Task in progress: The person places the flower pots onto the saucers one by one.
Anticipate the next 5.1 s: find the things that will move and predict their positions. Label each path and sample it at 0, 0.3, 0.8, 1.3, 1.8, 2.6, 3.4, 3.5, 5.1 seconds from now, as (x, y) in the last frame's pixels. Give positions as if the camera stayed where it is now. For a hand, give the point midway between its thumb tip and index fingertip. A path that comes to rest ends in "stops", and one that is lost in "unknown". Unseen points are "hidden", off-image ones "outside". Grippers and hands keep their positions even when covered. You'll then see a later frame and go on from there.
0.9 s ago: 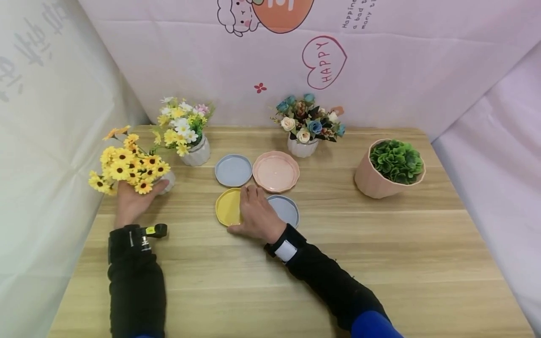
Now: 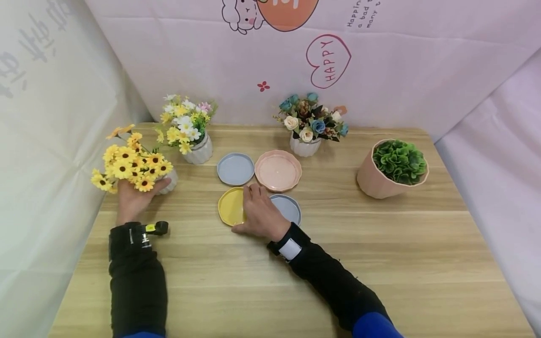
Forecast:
white pot of yellow sunflowers: (145, 171) (146, 173) (151, 180) (160, 185) (174, 187) (196, 190) (226, 191) (227, 191) (233, 199)
yellow saucer: (237, 207) (236, 207) (237, 207) (238, 208) (240, 210) (243, 211) (245, 218) (245, 218) (239, 228)
glossy gray-blue saucer: (286, 210) (286, 210) (286, 210) (286, 210) (291, 214) (293, 215) (294, 222) stops
left hand: (163, 169) (163, 169) (170, 180) (176, 185) (189, 189) (202, 192) unknown
right hand: (243, 210) (243, 210) (244, 211) (244, 211) (248, 213) (250, 212) (254, 210) (254, 209) (248, 205)

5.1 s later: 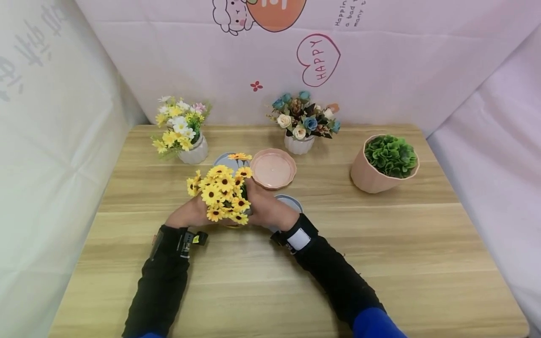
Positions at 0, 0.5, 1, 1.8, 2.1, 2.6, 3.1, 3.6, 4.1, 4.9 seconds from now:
white pot of yellow sunflowers: (227, 195) (205, 196) (181, 194) (148, 192) (141, 190) (137, 190) (137, 196) stops
yellow saucer: (234, 224) (212, 224) (192, 222) (165, 219) (160, 216) (157, 216) (154, 224) stops
right hand: (244, 203) (228, 204) (206, 202) (178, 199) (171, 199) (169, 195) (187, 195) (224, 174) (232, 169) (231, 172)

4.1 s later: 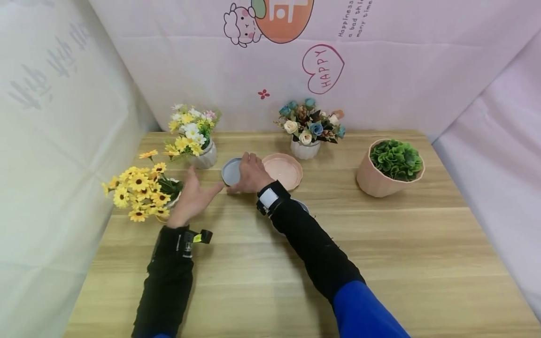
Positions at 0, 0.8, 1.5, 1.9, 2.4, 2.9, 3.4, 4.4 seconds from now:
light blue saucer: (236, 173) (234, 174) (238, 180) (244, 187) (250, 196) (261, 204) (275, 207) (279, 207)
glossy gray-blue saucer: (298, 209) (298, 209) (298, 209) (298, 209) (298, 209) (300, 233) (310, 238) (311, 237)
pink scalloped saucer: (281, 172) (281, 172) (285, 174) (290, 177) (296, 179) (304, 180) (314, 180) (317, 179)
left hand: (211, 171) (212, 150) (209, 146) (209, 145) (208, 144) (208, 144) (207, 145) (212, 152)
right hand: (240, 173) (239, 176) (245, 183) (250, 189) (256, 198) (267, 206) (279, 208) (289, 207)

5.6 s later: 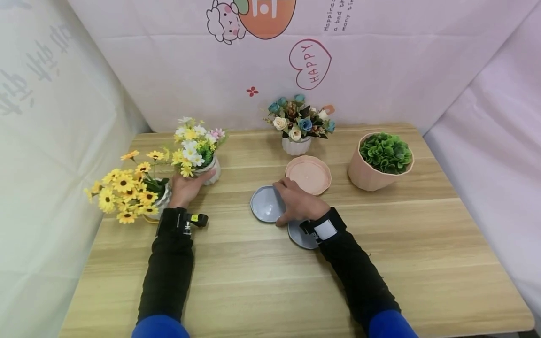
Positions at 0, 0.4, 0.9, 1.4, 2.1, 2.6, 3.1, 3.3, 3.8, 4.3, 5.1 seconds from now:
white pot of white, yellow and pink daisies: (199, 154) (204, 157) (211, 160) (217, 165) (222, 165) (225, 164) (245, 170) (255, 175) (266, 185) stops
light blue saucer: (269, 204) (269, 204) (269, 204) (268, 204) (264, 205) (262, 204) (266, 205) (268, 210) (266, 216) stops
left hand: (209, 162) (213, 165) (216, 170) (223, 174) unknown

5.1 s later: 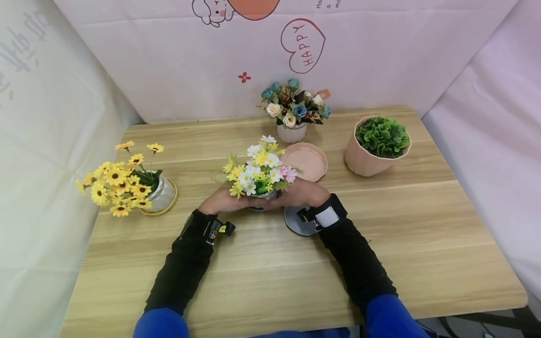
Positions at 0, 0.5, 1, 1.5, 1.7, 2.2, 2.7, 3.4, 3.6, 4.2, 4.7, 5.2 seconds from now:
white pot of white, yellow and pink daisies: (261, 177) (261, 175) (261, 175) (258, 175) (257, 174) (247, 170) (238, 168) (226, 163) (222, 160) (208, 155) (198, 150) (189, 148)
light blue saucer: (260, 207) (259, 208) (259, 208) (257, 208) (256, 207) (247, 204) (239, 201) (230, 197) (227, 194) (215, 188) (207, 184) (202, 180)
left hand: (274, 187) (274, 191) (275, 191) (271, 187) (269, 186) (259, 182) (252, 179) (242, 175) (236, 172) (222, 166) (209, 162) (206, 167)
right hand: (264, 191) (263, 192) (264, 190) (262, 188) (260, 187) (251, 183) (243, 177) (233, 173) (229, 171) (219, 169) (215, 171) (212, 168)

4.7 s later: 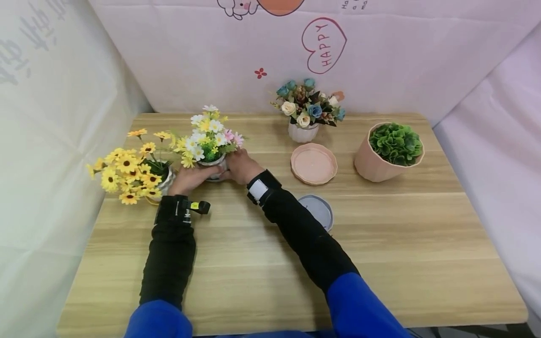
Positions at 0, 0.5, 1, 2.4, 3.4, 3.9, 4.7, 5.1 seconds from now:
white pot of white, yellow and pink daisies: (210, 144) (201, 141) (195, 138) (198, 140) stops
light blue saucer: (216, 178) (211, 174) (207, 168) stops
glossy gray-blue saucer: (316, 212) (316, 212) (316, 212) (316, 212) (336, 209) (337, 205) (335, 208) (332, 210)
white pot of blue and cream roses: (306, 112) (306, 112) (306, 112) (306, 112) (308, 113) (309, 112) (300, 117) (294, 122)
left hand: (220, 157) (216, 161) (208, 155) (269, 145) (311, 121) (311, 118) (307, 125) (300, 129)
right hand: (225, 166) (221, 162) (218, 157) (321, 200) (314, 220) stops

